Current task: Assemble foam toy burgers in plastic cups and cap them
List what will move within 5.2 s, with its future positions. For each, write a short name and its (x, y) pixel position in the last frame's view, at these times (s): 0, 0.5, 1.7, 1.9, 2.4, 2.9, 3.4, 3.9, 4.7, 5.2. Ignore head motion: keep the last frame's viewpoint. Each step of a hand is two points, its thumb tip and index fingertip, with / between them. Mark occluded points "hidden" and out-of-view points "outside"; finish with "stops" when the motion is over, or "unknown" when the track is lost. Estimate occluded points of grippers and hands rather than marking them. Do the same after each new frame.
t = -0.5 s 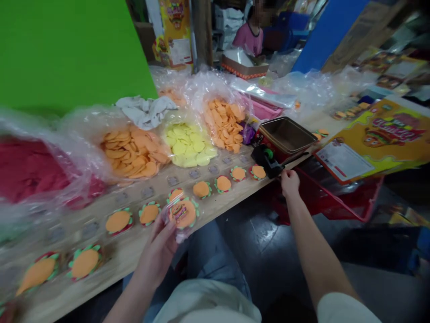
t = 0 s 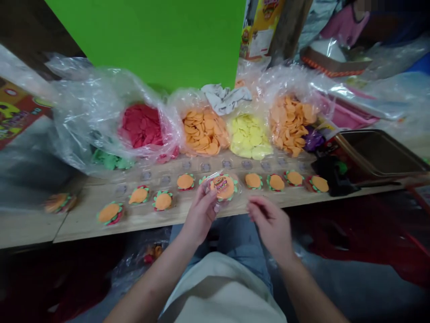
foam toy burger in clear plastic case: (222, 188) (215, 189) (13, 230) stops
foam toy burger in clear plastic case: (110, 214) (110, 214) (110, 214) (110, 214) (103, 243) (173, 241) (203, 276) (204, 281) (200, 290) (190, 281)
left hand: (216, 192)/(216, 179) (201, 199)/(198, 182) outside/(4, 236) (72, 231)/(81, 233) (77, 253)/(82, 258) (155, 240)/(161, 245) (190, 264)/(194, 260) (192, 261)/(193, 266) (195, 264)/(197, 269) (188, 294)/(194, 268)
right hand: (254, 205)/(252, 195) (222, 205)/(230, 184) (174, 256)/(170, 248) (172, 252)/(170, 245) (140, 212)/(141, 209) (183, 278)/(169, 256) (208, 254)/(212, 257) (209, 257)/(218, 265) (204, 269)/(211, 272) (197, 260)/(204, 266)

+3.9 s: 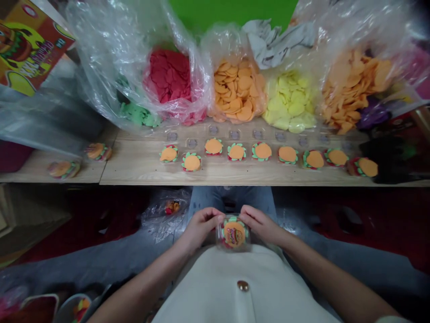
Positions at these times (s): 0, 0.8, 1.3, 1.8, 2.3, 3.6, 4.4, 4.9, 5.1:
foam toy burger in clear plastic case: (233, 233) (232, 239) (223, 231) (227, 213) (231, 233) (242, 228) (241, 199) (246, 196) (245, 193)
left hand: (224, 216)/(224, 221) (230, 219)/(231, 223) (226, 240)/(228, 222) (230, 219)/(218, 200) (225, 218)/(225, 219) (232, 224)/(230, 221) (233, 204)/(230, 191) (232, 202)/(231, 190) (230, 195)/(229, 185)
right hand: (240, 215)/(246, 224) (238, 224)/(242, 227) (231, 216)/(235, 222) (244, 211)/(243, 219) (247, 227)/(252, 237) (249, 213)/(256, 226) (256, 196)/(247, 201) (261, 196)/(253, 205) (263, 197)/(254, 204)

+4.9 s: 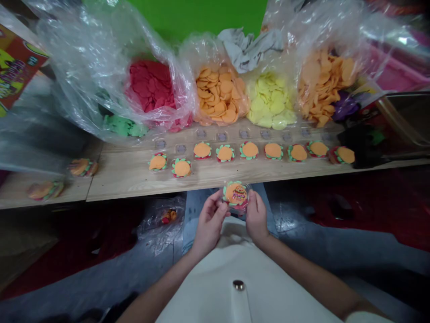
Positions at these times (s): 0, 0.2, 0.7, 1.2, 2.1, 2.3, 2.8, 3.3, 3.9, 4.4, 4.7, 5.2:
foam toy burger in clear plastic case: (236, 195) (236, 192) (233, 235) (236, 234) (241, 228) (240, 224) (249, 229) (241, 227) (242, 233) (242, 239) (249, 225) (262, 175)
left hand: (223, 202)/(222, 190) (220, 196)/(220, 185) (225, 221)/(226, 215) (229, 217)/(228, 220) (234, 223)/(234, 218) (230, 215)/(231, 214) (241, 217)/(241, 217) (237, 213)/(236, 212) (238, 222)/(239, 216) (243, 225)/(244, 227) (251, 231)/(251, 211) (260, 168)/(258, 164)
right hand: (251, 193)/(244, 203) (252, 193)/(245, 202) (233, 222)/(239, 224) (240, 221)/(246, 224) (236, 211)/(243, 216) (246, 205)/(249, 213) (248, 210)/(256, 220) (241, 207)/(249, 215) (244, 225)/(250, 226) (247, 232)/(250, 236) (249, 216)/(257, 225) (406, 148)/(400, 152)

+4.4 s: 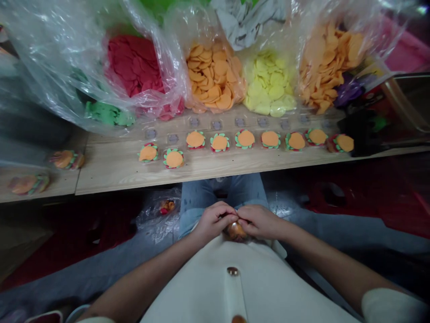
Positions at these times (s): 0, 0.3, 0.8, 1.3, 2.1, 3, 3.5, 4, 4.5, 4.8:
foam toy burger in clear plastic case: (236, 230) (241, 216) (244, 169) (255, 169) (231, 151) (190, 156) (106, 163) (44, 150) stops
foam toy burger in clear plastic case: (148, 153) (148, 153) (148, 153) (148, 153) (148, 153) (148, 153) (148, 153) (148, 153) (142, 158) (124, 172)
left hand: (236, 217)/(238, 218) (244, 222)/(245, 203) (255, 158)/(252, 154) (270, 159)/(266, 151) (235, 149)/(229, 139) (170, 162)/(164, 150) (59, 163)/(77, 158) (23, 167)/(39, 166) (131, 163)/(133, 162) (120, 176)/(123, 174)
right hand: (241, 222)/(244, 226) (244, 208)/(251, 216) (407, 135)/(400, 139) (397, 141)/(398, 143) (254, 166)/(260, 139) (200, 168)/(203, 171) (161, 195)/(156, 179) (180, 188)/(176, 190) (144, 123)/(145, 122) (129, 175)/(125, 174)

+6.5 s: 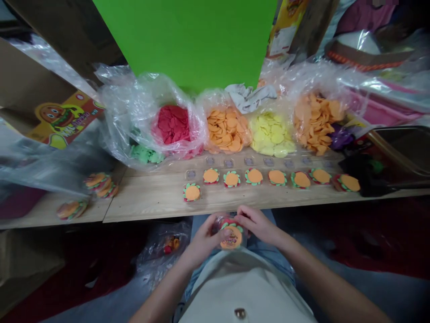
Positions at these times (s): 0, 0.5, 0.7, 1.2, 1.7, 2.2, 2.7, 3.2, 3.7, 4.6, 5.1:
foam toy burger in clear plastic case: (230, 236) (236, 252) (234, 259) (237, 245) (240, 256) (237, 259) (234, 235) (234, 262) (236, 264) (243, 268) (240, 236)
left hand: (228, 231)/(229, 219) (227, 238)/(231, 238) (222, 244)/(225, 239) (223, 233)/(225, 234) (231, 238)/(234, 238) (226, 240)/(224, 244) (228, 235)/(222, 232) (230, 246)/(226, 252) (237, 249)/(243, 252) (237, 259)/(236, 256) (227, 226)/(227, 227)
right hand: (237, 217)/(241, 225) (240, 231)/(245, 241) (240, 237)/(246, 246) (248, 231)/(250, 240) (246, 239)/(251, 247) (240, 239)/(248, 249) (249, 233)/(249, 244) (245, 255)/(252, 261) (246, 255)/(247, 261) (242, 259)/(249, 265) (254, 229)/(252, 239)

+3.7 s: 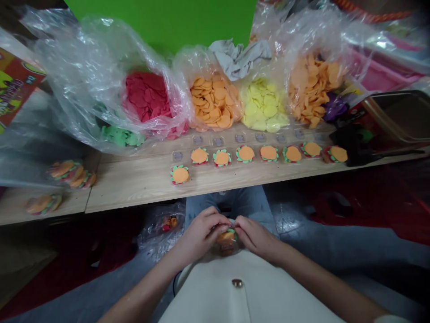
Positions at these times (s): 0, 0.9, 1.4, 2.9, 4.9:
foam toy burger in clear plastic case: (227, 240) (233, 243) (231, 214) (250, 207) (262, 154)
left hand: (227, 228)/(234, 229) (228, 236)/(227, 233) (217, 207)/(218, 206) (237, 193)/(241, 191) (263, 155)/(254, 146)
right hand: (237, 231)/(238, 236) (233, 235)/(240, 239) (245, 207)/(243, 215) (266, 203)/(264, 211) unknown

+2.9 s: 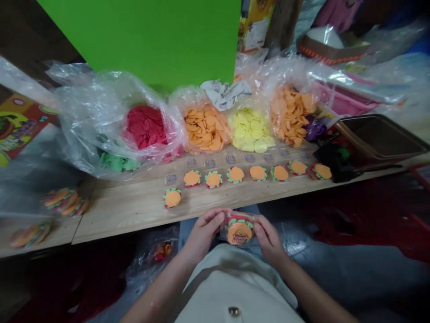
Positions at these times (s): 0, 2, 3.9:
foam toy burger in clear plastic case: (240, 231) (246, 178) (98, 197)
left hand: (225, 217)/(230, 214) (246, 179)/(239, 171) (98, 197)/(96, 200)

